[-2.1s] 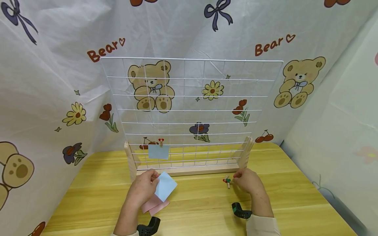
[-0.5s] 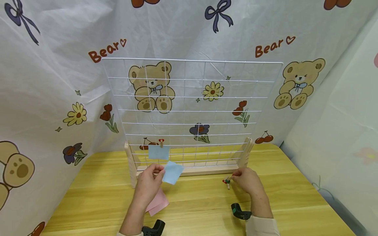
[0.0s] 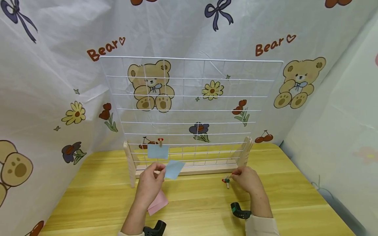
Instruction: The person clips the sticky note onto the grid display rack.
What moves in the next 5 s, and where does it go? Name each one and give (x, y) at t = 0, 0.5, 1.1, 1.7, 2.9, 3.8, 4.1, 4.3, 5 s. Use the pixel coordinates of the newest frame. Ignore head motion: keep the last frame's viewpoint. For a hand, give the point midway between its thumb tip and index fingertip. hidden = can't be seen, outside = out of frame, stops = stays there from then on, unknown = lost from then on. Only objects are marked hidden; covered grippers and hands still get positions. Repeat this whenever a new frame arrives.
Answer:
light blue sticky note: (174, 169) (176, 164) (183, 160) (191, 156) (195, 153) stops
wooden clip with red ornament: (230, 176) (229, 176) (228, 176) (227, 175) (223, 174) (216, 168) stops
left hand: (168, 170) (169, 168) (177, 165) (186, 163) (190, 159) stops
right hand: (235, 177) (233, 177) (233, 177) (232, 177) (229, 174) (222, 167) stops

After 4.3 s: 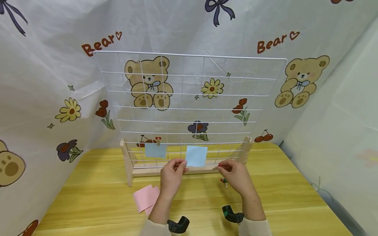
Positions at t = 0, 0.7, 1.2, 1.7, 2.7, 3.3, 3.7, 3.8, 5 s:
wooden clip with red ornament: (215, 168) (213, 167) (209, 161) (207, 157) (204, 146) (203, 144) stops
right hand: (221, 168) (218, 167) (214, 161) (213, 157) (209, 146) (207, 144) (206, 143) stops

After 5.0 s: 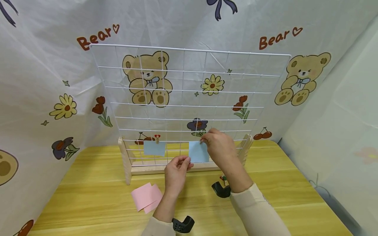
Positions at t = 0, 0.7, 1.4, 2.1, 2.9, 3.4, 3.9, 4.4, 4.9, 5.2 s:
left hand: (193, 158) (193, 158) (193, 158) (193, 158) (193, 160) (193, 161) (193, 167) (183, 174) (168, 175) (152, 178)
right hand: (205, 140) (204, 140) (206, 139) (210, 163) (220, 166) (228, 166) (232, 169) (230, 171) stops

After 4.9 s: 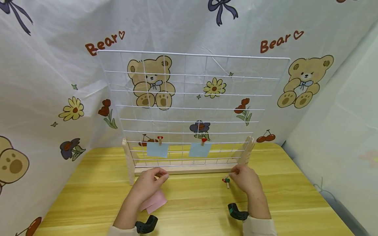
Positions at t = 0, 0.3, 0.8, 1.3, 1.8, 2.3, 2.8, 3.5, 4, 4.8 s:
left hand: (170, 176) (155, 179) (145, 183) (147, 188) (148, 192) stops
right hand: (234, 175) (233, 175) (234, 175) (232, 176) (231, 178) (231, 180) stops

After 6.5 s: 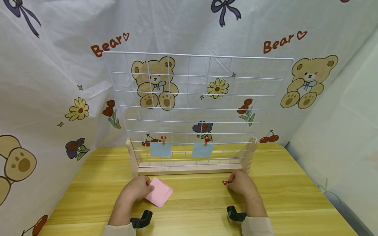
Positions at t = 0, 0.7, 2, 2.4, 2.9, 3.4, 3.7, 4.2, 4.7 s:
pink sticky note: (158, 191) (159, 190) (169, 177) (170, 175) (171, 169) (171, 165) (169, 162) stops
left hand: (153, 190) (155, 189) (165, 178) (165, 176) (166, 172) (165, 168) (163, 164) stops

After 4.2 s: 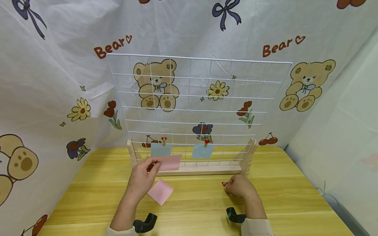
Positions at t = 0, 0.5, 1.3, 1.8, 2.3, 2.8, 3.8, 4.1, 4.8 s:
pink sticky note: (169, 163) (169, 160) (167, 159) (166, 158) (165, 154) (163, 150) (168, 152) (171, 152) (174, 150)
left hand: (163, 164) (162, 163) (160, 160) (159, 159) (159, 158) (158, 157) (163, 156) (166, 157) (168, 153)

